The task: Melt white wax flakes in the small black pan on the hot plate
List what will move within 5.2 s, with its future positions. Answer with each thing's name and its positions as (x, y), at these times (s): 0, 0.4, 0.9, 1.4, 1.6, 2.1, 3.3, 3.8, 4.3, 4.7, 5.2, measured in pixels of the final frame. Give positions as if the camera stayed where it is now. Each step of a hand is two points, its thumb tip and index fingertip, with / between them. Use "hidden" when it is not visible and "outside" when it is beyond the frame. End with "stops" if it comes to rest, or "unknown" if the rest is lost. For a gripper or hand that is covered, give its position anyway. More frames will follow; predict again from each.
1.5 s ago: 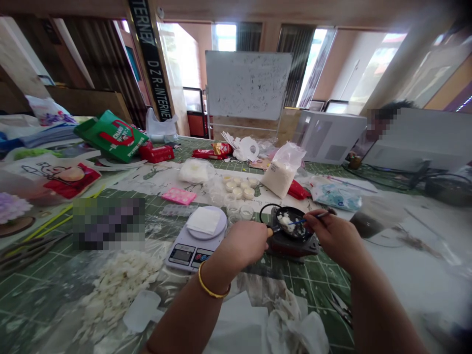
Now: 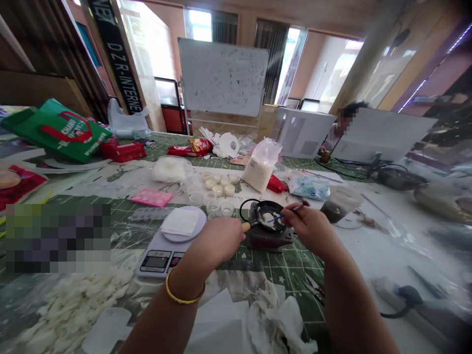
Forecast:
blue stirring spatula: (288, 213) (286, 203) (292, 207) (287, 211) (290, 215) (291, 209) (286, 210) (289, 213) (292, 211) (294, 209) (295, 205)
left hand: (244, 234)/(235, 239) (243, 233)/(236, 238) (245, 234)/(236, 237) (212, 209)/(209, 212) (244, 230)/(230, 231) (237, 233)/(233, 238) (213, 213)/(210, 216) (254, 234)/(239, 239) (245, 233)/(237, 236) (243, 233)/(236, 237) (248, 234)/(242, 238)
right hand: (286, 210)/(285, 220) (284, 199)/(280, 203) (292, 205)/(289, 215) (287, 209)/(285, 218) (285, 212)/(284, 222) (288, 210)/(287, 217) (287, 210)/(287, 217) (286, 209)/(284, 217) (292, 208)/(289, 215) (296, 206)/(293, 209) (297, 203)/(294, 206)

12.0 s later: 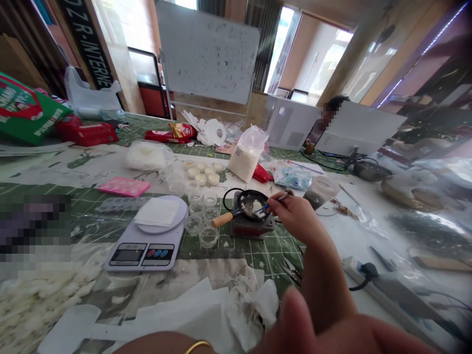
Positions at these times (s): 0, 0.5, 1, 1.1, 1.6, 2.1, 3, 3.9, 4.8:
blue stirring spatula: (270, 205) (268, 198) (269, 202) (265, 200) (276, 197) (270, 200) (272, 198) (266, 202) (266, 201)

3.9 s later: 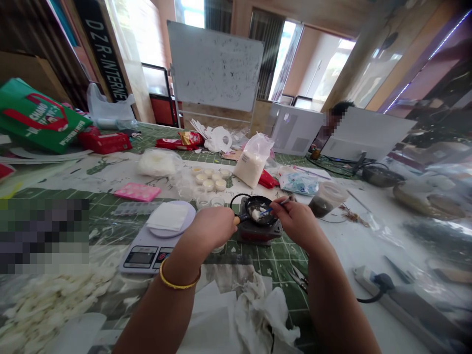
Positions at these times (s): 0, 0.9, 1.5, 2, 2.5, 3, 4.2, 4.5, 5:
blue stirring spatula: (274, 207) (274, 207) (278, 204) (278, 207) (284, 203) (286, 204) (283, 206) (278, 206) (282, 205)
right hand: (276, 204)/(274, 213) (275, 204)/(272, 212) (279, 202)/(276, 208) (277, 203)/(275, 209) (283, 200)/(281, 204) (286, 201)/(284, 205) (283, 203)/(281, 211) (279, 203)/(277, 212) (280, 202)/(277, 209)

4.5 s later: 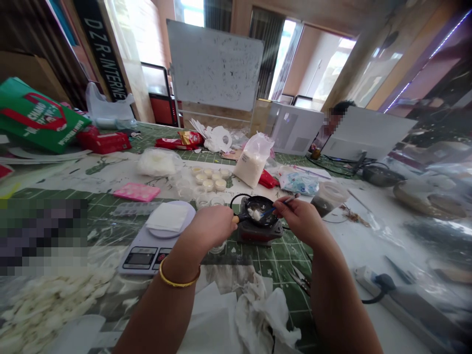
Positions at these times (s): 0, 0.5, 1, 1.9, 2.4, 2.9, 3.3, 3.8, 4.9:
right hand: (279, 204)/(278, 212) (280, 202)/(278, 210) (278, 204)/(275, 208) (273, 205)/(269, 207) (279, 206)/(277, 212) (274, 208)/(271, 212) (282, 202)/(279, 205) (275, 208)/(272, 214) (284, 203)/(280, 211)

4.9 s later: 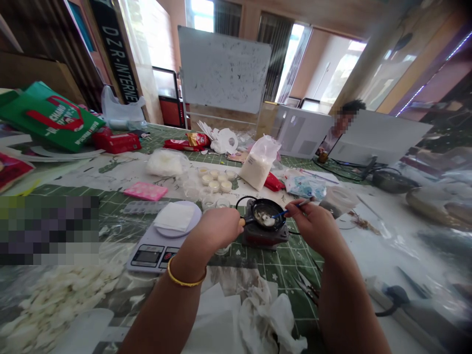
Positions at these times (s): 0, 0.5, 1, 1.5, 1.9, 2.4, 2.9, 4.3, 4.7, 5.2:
right hand: (291, 207)/(288, 215) (289, 205)/(285, 213) (290, 207)/(287, 215) (292, 206)/(288, 212) (291, 207)/(289, 213) (283, 211)/(280, 217) (282, 208)/(278, 211) (289, 206)/(284, 215) (286, 204)/(282, 214) (283, 204)/(279, 212)

